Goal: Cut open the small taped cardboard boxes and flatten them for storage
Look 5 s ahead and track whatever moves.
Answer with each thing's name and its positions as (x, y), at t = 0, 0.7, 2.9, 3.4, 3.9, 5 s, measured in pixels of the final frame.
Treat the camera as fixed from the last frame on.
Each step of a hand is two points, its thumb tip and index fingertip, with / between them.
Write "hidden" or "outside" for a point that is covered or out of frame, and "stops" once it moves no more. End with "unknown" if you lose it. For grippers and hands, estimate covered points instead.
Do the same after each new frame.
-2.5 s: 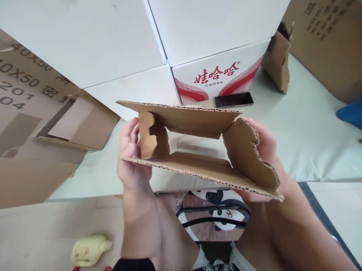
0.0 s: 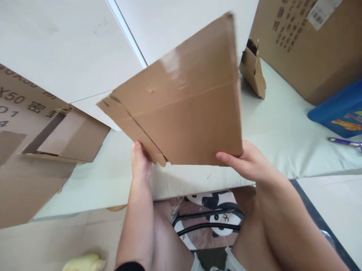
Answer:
small taped cardboard box: (181, 105) (179, 108) (287, 62) (255, 66) (258, 64) (257, 85)
flattened cardboard box: (253, 72) (253, 72) (260, 55) (270, 54) (270, 46) (207, 96)
right hand: (214, 154)/(221, 161) (213, 146)/(212, 146) (269, 111)/(271, 97) (258, 112)/(256, 99) (247, 110)/(250, 97) (254, 103)/(249, 108)

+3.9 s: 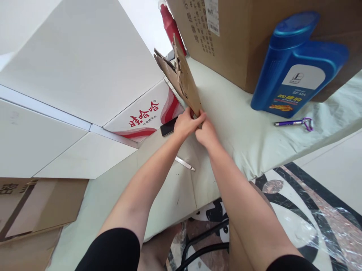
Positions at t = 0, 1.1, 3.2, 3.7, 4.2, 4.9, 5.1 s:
small taped cardboard box: (188, 81) (199, 86) stops
flattened cardboard box: (171, 77) (164, 104) stops
small taped cardboard box: (42, 205) (42, 205) (42, 205) (57, 212) (78, 203) (136, 201) (136, 200)
left hand: (203, 114)/(196, 115) (158, 145)/(152, 162) (62, 250)/(69, 257) (54, 262)/(61, 269) outside (62, 232)/(70, 228) (69, 227)/(72, 225)
right hand: (195, 125)/(195, 111) (189, 123)/(188, 127) outside (24, 254)/(7, 252) (52, 235)/(51, 237) (115, 209)/(112, 209) (104, 210)/(106, 203)

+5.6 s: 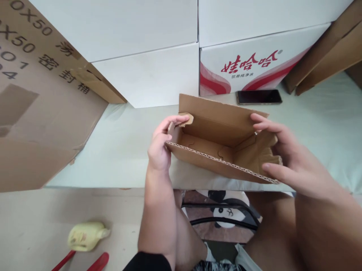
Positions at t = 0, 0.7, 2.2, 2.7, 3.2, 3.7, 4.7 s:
small taped cardboard box: (222, 143) (219, 136) (232, 143) (227, 139) (232, 135) (231, 134) (225, 134)
white craft knife: (259, 141) (259, 141) (259, 141) (259, 141) (259, 141) (340, 112) (267, 124)
left hand: (172, 137)/(185, 122) (192, 124)/(170, 105) (185, 123)/(189, 135) (170, 118)/(176, 122) (210, 141)/(208, 130) stops
right hand: (254, 162)/(251, 127) (245, 146)/(274, 116) (277, 142)/(283, 109) (263, 136)/(255, 119) (261, 130)/(264, 126) (314, 111)/(325, 111) (230, 124)/(238, 128)

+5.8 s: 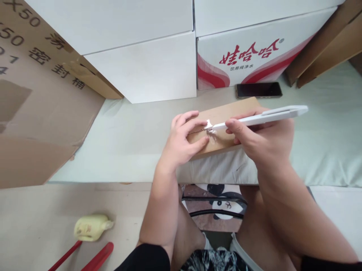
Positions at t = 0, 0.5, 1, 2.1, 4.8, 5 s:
small taped cardboard box: (222, 128) (221, 129) (223, 130) (231, 130) (188, 122) (178, 108)
white craft knife: (259, 119) (261, 119) (277, 111) hidden (277, 123) (277, 123)
left hand: (207, 137)/(207, 125) (206, 138)/(206, 125) (188, 122)/(174, 118) (206, 153)/(194, 140) (153, 110)/(160, 114) (150, 111)/(152, 114)
right hand: (223, 119)/(229, 124) (228, 117)/(233, 127) (269, 119)/(274, 113) (284, 135)/(261, 123) unknown

